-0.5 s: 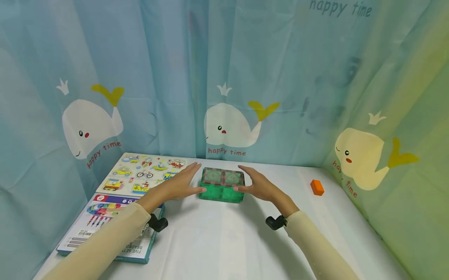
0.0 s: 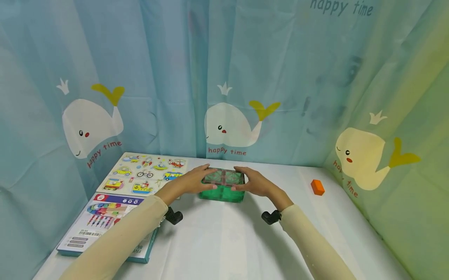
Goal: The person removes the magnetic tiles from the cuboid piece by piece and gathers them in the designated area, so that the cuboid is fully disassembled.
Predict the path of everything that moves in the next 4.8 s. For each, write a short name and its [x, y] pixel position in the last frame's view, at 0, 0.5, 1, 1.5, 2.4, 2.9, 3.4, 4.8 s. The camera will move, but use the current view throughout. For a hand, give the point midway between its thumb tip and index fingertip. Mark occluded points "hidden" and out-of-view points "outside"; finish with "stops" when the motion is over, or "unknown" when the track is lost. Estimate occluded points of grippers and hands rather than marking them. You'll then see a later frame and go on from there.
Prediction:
pink square magnetic tile: [234, 178] [234, 178] [234, 178] [234, 178] [234, 177] [264, 172] [294, 186] [289, 184]
right hand: [241, 177] [242, 178] [241, 180] [240, 177] [242, 177] [271, 173] [303, 186] [298, 187]

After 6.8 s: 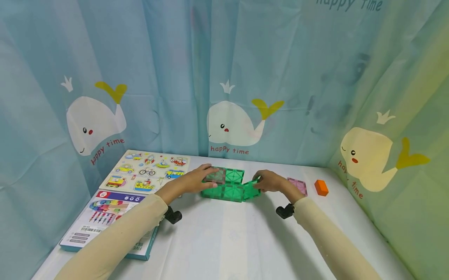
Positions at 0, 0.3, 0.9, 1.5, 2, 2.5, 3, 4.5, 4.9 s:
green square magnetic tile: [251, 190] [255, 188] [276, 179] [273, 181] stops
green square magnetic tile: [234, 193] [234, 193] [234, 193] [234, 193] [234, 193] [234, 193] [233, 193] [261, 184] [256, 176]
right hand: [262, 185] [267, 182] [289, 174] [286, 178] [276, 174] [248, 185] [243, 190] [272, 178] [266, 168]

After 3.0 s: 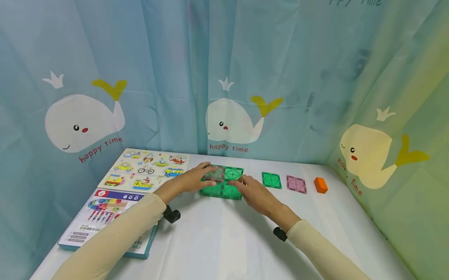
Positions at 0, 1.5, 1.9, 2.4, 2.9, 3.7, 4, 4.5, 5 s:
green square magnetic tile: [232, 191] [260, 183] [255, 174] [251, 175] [249, 175] hidden hidden hidden hidden
right hand: [242, 189] [272, 176] [265, 166] [261, 167] [258, 168] [241, 171] [241, 172] [241, 172] [246, 164]

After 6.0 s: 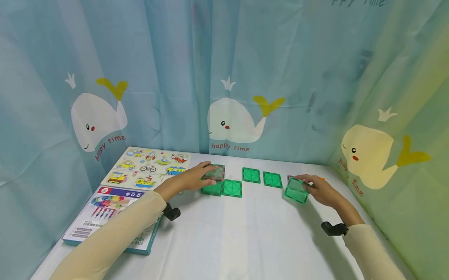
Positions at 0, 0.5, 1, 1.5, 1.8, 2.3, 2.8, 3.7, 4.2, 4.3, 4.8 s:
green square magnetic tile: [297, 191] [311, 206] [307, 208] stops
green square magnetic tile: [232, 188] [232, 188] [232, 188] [232, 188] [232, 188] [232, 187] [232, 186] [248, 190] [275, 196] [277, 198] [277, 203]
right hand: [306, 182] [318, 199] [315, 200] [304, 195] [274, 189] [241, 186] [240, 185] [258, 180] [283, 185] [286, 187] [284, 195]

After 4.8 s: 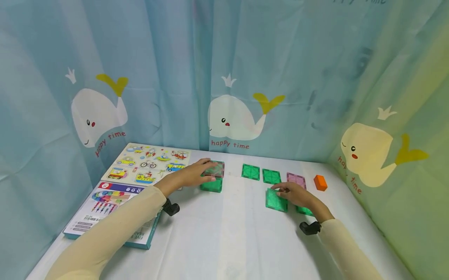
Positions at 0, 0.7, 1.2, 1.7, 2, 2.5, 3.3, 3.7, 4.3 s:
pink square magnetic tile: [215, 169] [215, 169] [215, 169] [214, 169] [214, 168] [214, 168] [221, 163] [245, 170] [250, 187]
right hand: [283, 192] [280, 193] [266, 181] [231, 163] [229, 163] [227, 163] [237, 159] [260, 166] [266, 183]

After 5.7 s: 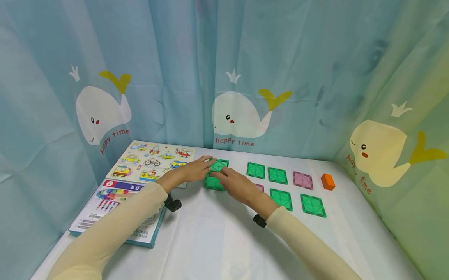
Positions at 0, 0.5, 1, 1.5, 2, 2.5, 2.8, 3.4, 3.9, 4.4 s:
green square magnetic tile: [215, 183] [215, 184] [230, 198] [279, 213] [325, 238] stops
right hand: [224, 180] [226, 183] [240, 193] [292, 203] [333, 224] [328, 227] [326, 225] [262, 181] [227, 165] [228, 163]

